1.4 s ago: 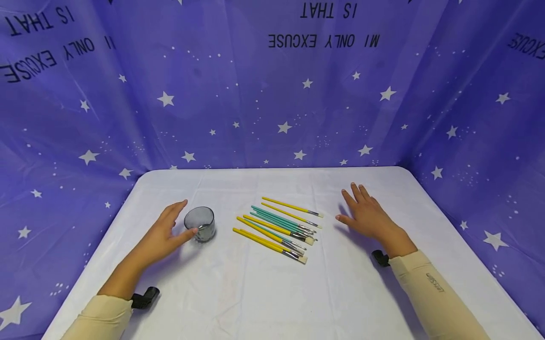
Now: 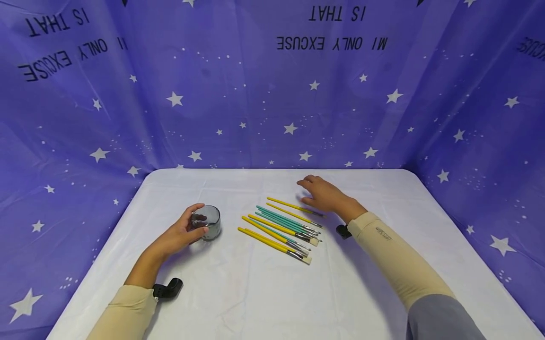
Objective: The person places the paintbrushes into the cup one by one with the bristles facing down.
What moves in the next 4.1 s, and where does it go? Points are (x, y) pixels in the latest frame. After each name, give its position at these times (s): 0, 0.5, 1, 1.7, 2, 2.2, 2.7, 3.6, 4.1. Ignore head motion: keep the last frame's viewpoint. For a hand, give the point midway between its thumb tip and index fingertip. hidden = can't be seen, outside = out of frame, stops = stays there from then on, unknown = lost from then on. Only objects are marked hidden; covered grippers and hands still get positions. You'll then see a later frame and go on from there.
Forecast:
yellow paintbrush: (296, 207) (296, 207) (296, 207) (295, 207) (294, 205) (295, 204) (294, 201) (290, 198) (286, 197)
right hand: (299, 192) (279, 196) (272, 197) (269, 199) (270, 196) (270, 194) (270, 188) (268, 176) (267, 170)

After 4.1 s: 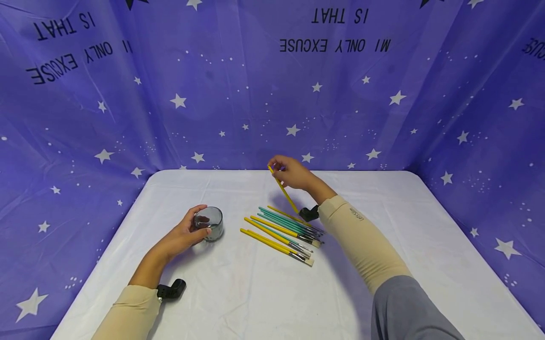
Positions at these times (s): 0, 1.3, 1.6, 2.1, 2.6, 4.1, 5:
yellow paintbrush: (289, 198) (264, 200) (258, 198) (251, 191) (244, 184) (217, 201) (215, 201)
right hand: (269, 171) (265, 168) (263, 166) (261, 160) (258, 155) (224, 175) (224, 178)

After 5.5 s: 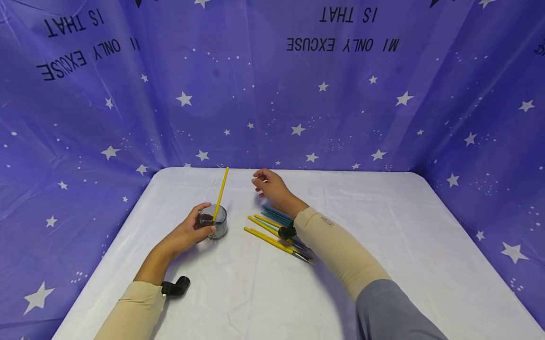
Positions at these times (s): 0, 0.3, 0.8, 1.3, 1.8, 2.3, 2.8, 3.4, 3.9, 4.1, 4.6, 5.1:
yellow paintbrush: (297, 217) (297, 217) (297, 217) (297, 217) (298, 217) (297, 217) (298, 213) (296, 206) (293, 207) (289, 207) (285, 207) (276, 207)
right hand: (252, 179) (262, 184) (271, 194) (274, 204) (275, 208) (276, 207) (275, 197) (275, 185) (276, 179) (275, 177) (274, 175) (273, 173)

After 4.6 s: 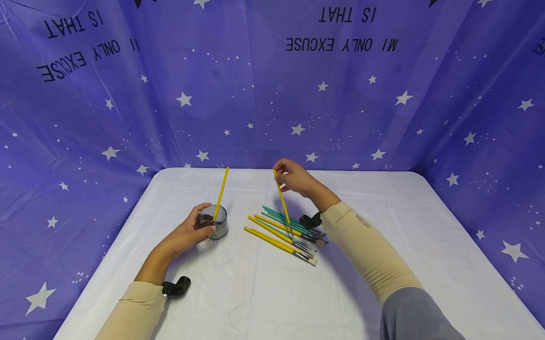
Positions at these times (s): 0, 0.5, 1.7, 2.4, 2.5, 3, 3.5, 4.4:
yellow paintbrush: (284, 207) (276, 207) (257, 194) (243, 183) (242, 183) (230, 196) (224, 200) (223, 200)
right hand: (274, 175) (273, 173) (267, 161) (260, 153) (258, 154) (240, 168) (231, 174) (232, 175)

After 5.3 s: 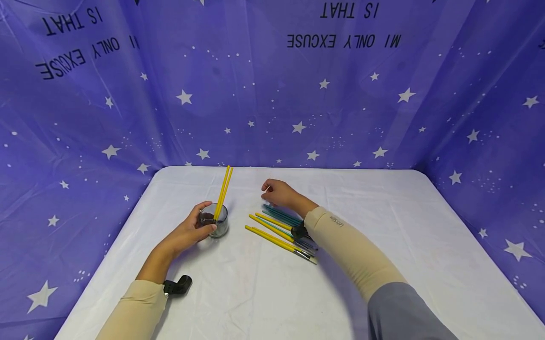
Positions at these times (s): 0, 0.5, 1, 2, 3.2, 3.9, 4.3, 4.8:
right hand: (261, 194) (265, 204) (266, 206) (267, 208) (273, 196) (269, 184) (271, 178) (273, 173)

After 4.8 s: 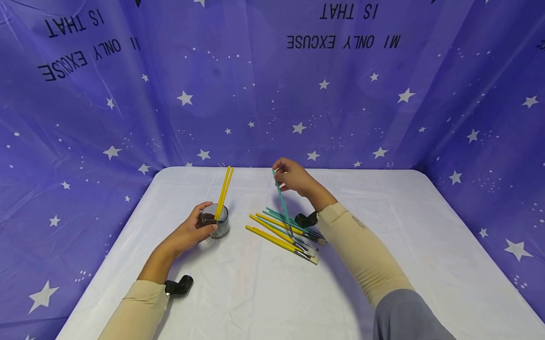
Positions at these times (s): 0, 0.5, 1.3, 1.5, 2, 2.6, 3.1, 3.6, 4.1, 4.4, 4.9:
teal paintbrush: (284, 207) (276, 201) (257, 192) (253, 188) (245, 181) (235, 187) (227, 198) stops
right hand: (273, 173) (272, 166) (266, 157) (265, 154) (263, 148) (247, 157) (236, 169) (234, 170) (241, 172) (253, 181) (264, 194)

